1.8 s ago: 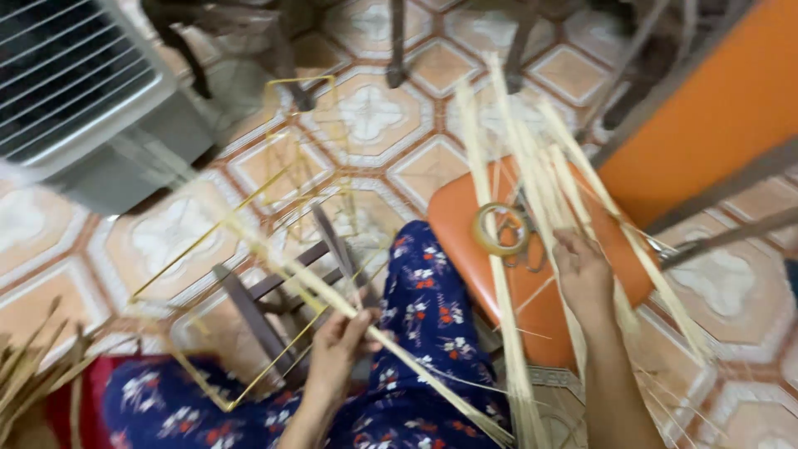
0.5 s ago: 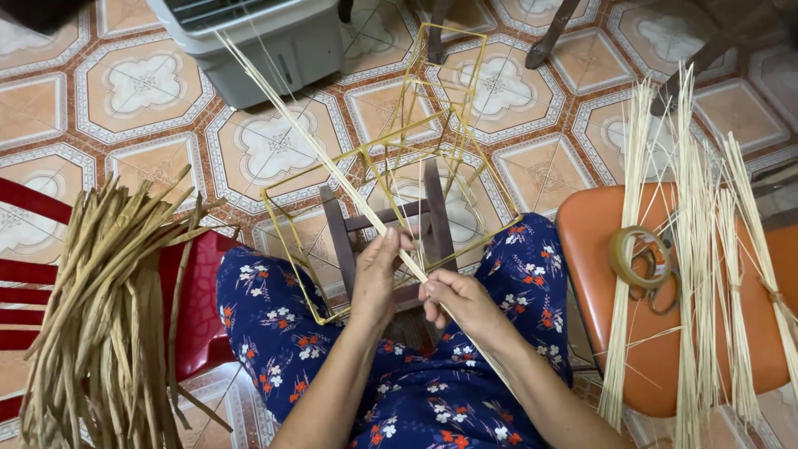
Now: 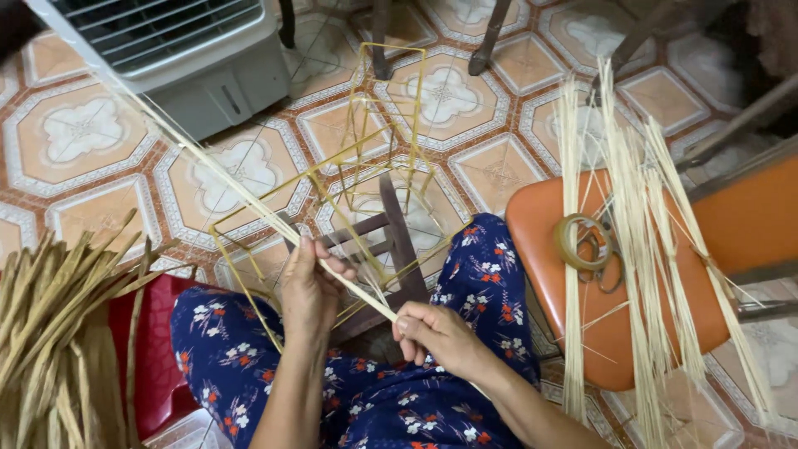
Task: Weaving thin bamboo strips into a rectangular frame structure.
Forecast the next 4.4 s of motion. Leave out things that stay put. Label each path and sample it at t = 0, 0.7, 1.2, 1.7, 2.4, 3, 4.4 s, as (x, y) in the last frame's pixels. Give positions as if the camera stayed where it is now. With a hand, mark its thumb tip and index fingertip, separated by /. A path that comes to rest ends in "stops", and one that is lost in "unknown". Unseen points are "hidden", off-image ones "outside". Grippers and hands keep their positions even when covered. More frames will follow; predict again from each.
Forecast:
thin bunch of bamboo strips: (274, 224) (200, 283) (212, 288) (206, 289) (215, 254) (298, 190) (392, 175)
thick bundle of bamboo strips: (572, 256) (572, 256) (572, 256) (572, 256) (579, 274) (573, 266) outside
roll of clear tape: (582, 241) (582, 241) (582, 241) (582, 236) (669, 274) stops
left hand: (295, 239)/(317, 254) (131, 242)/(141, 254) (140, 240)/(151, 245) (162, 258)/(187, 258) (215, 245)/(238, 236) (310, 190)/(332, 186) (412, 233)/(433, 235)
right hand: (400, 320)/(401, 340) (666, 384)/(652, 397) (647, 330)/(651, 310) (569, 263)/(575, 251) (568, 308)/(589, 298) (566, 318)/(589, 316) (672, 246)/(696, 204)

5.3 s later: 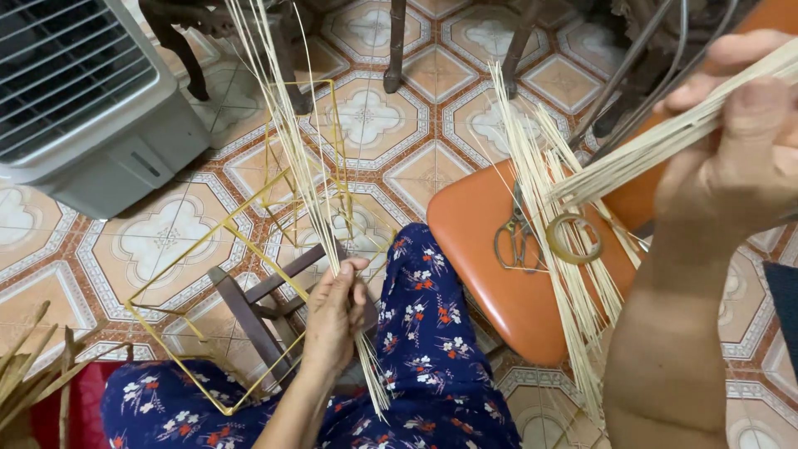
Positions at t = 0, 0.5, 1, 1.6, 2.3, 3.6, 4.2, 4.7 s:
thin bunch of bamboo strips: (312, 206) (308, 194) (300, 157) (225, 186) (133, 237) (149, 244) (154, 241) (157, 247)
thick bundle of bamboo strips: (761, 81) (674, 107) (396, 138) (289, 195) (295, 219) (322, 291) (322, 299) (334, 299)
left hand: (345, 269)/(366, 266) (345, 264)/(365, 262) (342, 232)/(365, 228) (297, 232)/(313, 210) (234, 254)/(281, 231) (330, 306)/(331, 288) (329, 304)/(328, 284) (327, 302)/(325, 284)
right hand: (698, 101)/(736, 59) (576, 174)/(575, 148) (442, 259)/(427, 242) (419, 304)/(402, 289) (455, 313)/(443, 309) (331, 248)/(329, 250) (343, 250)/(340, 254) (358, 276)/(347, 264)

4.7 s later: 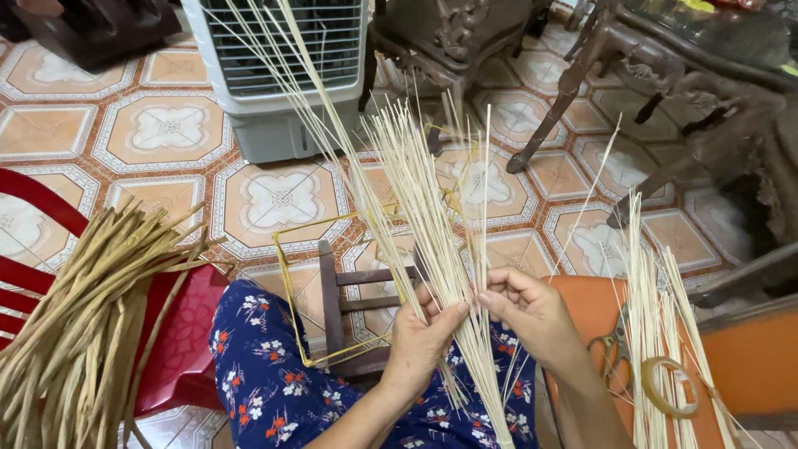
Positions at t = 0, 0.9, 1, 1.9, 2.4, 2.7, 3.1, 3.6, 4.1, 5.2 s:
thin bunch of bamboo strips: (368, 200) (383, 213) (411, 222) (461, 235) (457, 216) (464, 211) (475, 227) (482, 220) (483, 219) (483, 210)
thick bundle of bamboo strips: (461, 306) (474, 307) (480, 299) (472, 286) (450, 261) (451, 253) (476, 292) (476, 298) (474, 296) (470, 282)
left hand: (464, 304)/(462, 291) (464, 299)/(458, 283) (481, 323)/(477, 306) (492, 297)/(495, 292) (478, 292)/(478, 288) (479, 293)/(478, 293) (490, 297)/(491, 299) (488, 298)/(491, 301) (490, 299)/(494, 301) (485, 284)/(484, 287)
right hand: (487, 299)/(478, 285) (495, 370)/(489, 363) (499, 359)/(492, 354) (488, 368)/(501, 347) (503, 350)/(504, 343) (515, 348)/(513, 341) (517, 342)/(512, 346) (513, 340)/(507, 347) (509, 334)/(509, 345) (500, 363)/(502, 365)

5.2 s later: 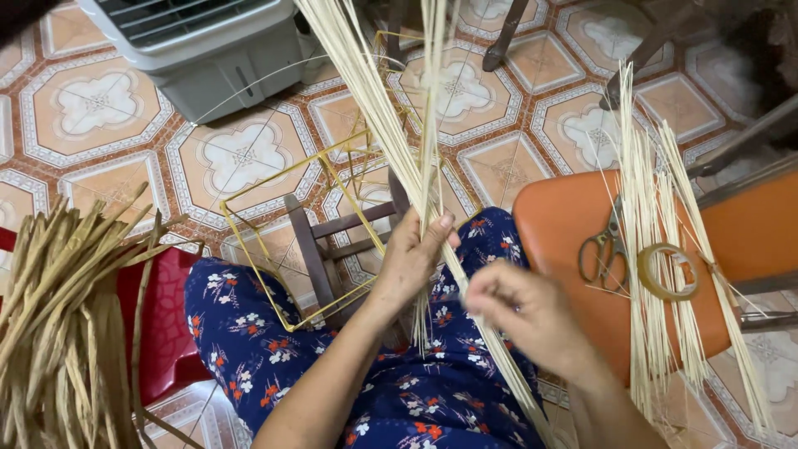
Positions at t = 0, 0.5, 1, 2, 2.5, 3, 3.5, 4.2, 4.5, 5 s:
thin bunch of bamboo strips: (429, 131) (405, 126) (338, 114) (332, 114) (399, 121) (376, 116) (360, 106) (295, 98) (301, 120) (233, 141)
thick bundle of bamboo strips: (430, 218) (421, 215) (373, 186) (366, 166) (409, 189) (392, 172) (378, 163) (318, 136) (311, 139) (254, 139)
left hand: (446, 218)/(448, 220) (435, 214)/(442, 215) (387, 167)/(393, 187) (366, 134)/(371, 144) (420, 170)/(423, 180) (408, 158)/(410, 173) (395, 151)/(400, 164) (334, 123)/(340, 139) (323, 121)/(330, 134) (220, 108)/(237, 114)
right hand: (471, 303)/(476, 303) (444, 274)/(452, 286) (494, 321)/(492, 328) (476, 292)/(484, 287) (472, 297)/(475, 294) (492, 279)/(489, 277) (519, 265)/(515, 253) (506, 384)/(503, 381) (557, 342)/(550, 352) (605, 355)/(605, 357)

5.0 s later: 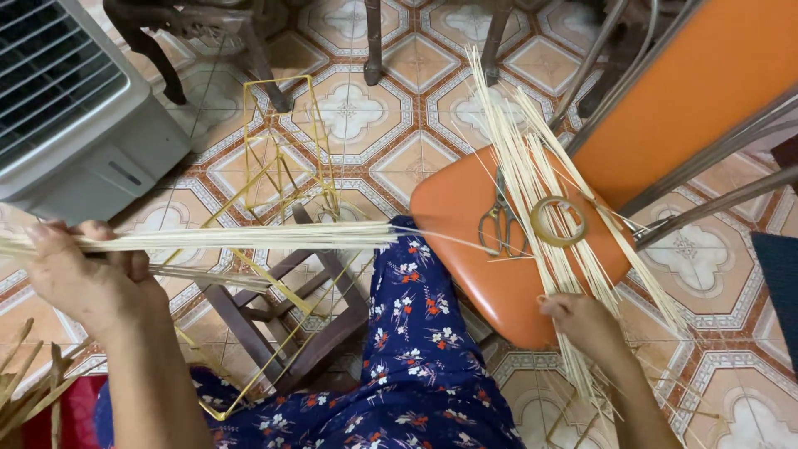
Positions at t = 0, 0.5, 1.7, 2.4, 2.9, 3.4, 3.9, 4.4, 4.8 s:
thin bunch of bamboo strips: (75, 256) (233, 175) (452, 257) (486, 251) (483, 250) (483, 250) (483, 250) (483, 250) hidden
thick bundle of bamboo strips: (106, 243) (266, 215) (517, 262) (508, 255) (489, 234) stops
roll of clear tape: (559, 221) (559, 221) (559, 221) (559, 221) (559, 221) (578, 200) (589, 197) (576, 205) hidden
metal scissors: (500, 220) (498, 217) (524, 189) stops
loose pile of bamboo strips: (549, 212) (551, 212) (561, 194) stops
yellow rectangular wire frame: (249, 287) (249, 287) (249, 287) (249, 287) (249, 287) (249, 287) (241, 293) (233, 293) (254, 287)
left hand: (36, 232)/(63, 229) (286, 208)/(301, 220) (465, 267)/(470, 261) (500, 289)/(508, 287) (385, 324)/(394, 312) (160, 410)/(152, 395) (189, 387)/(192, 373) (169, 378)/(174, 365) (173, 384)/(175, 367)
right hand: (543, 310)/(545, 311) (501, 256)/(491, 234) (514, 293)/(513, 270) (500, 306)/(502, 272) (571, 245)/(569, 231) (587, 216)/(593, 215) (591, 214)/(597, 209) (520, 235)/(525, 212) (354, 278)/(358, 248)

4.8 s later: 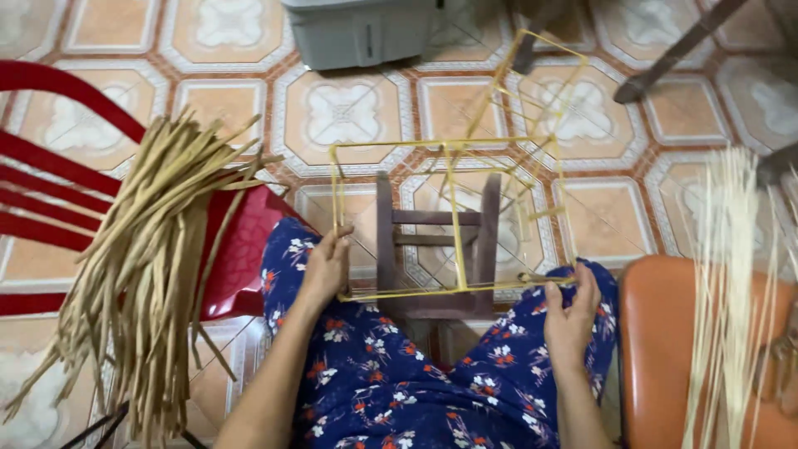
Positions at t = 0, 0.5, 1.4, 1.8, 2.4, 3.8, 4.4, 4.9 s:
yellow rectangular wire frame: (454, 222) (451, 223) (448, 227) (449, 235) (455, 230) (446, 242) (451, 238) (453, 237)
yellow rectangular wire frame: (524, 118) (524, 118) (524, 118) (524, 118) (557, 120) (559, 125) (565, 126) (591, 133)
left hand: (346, 244)/(351, 231) (338, 234)/(340, 224) (341, 251)/(340, 232) (342, 263)/(341, 244) (350, 264)/(344, 242) (338, 274)/(333, 250) (343, 272)/(338, 246) (342, 269)/(335, 247)
right hand: (551, 286)/(576, 265) (562, 283)/(571, 263) (562, 278)/(567, 255) (567, 280)/(562, 262) (537, 197)/(533, 187) (519, 198)/(517, 197) (530, 199)/(527, 193) (560, 203)/(561, 200)

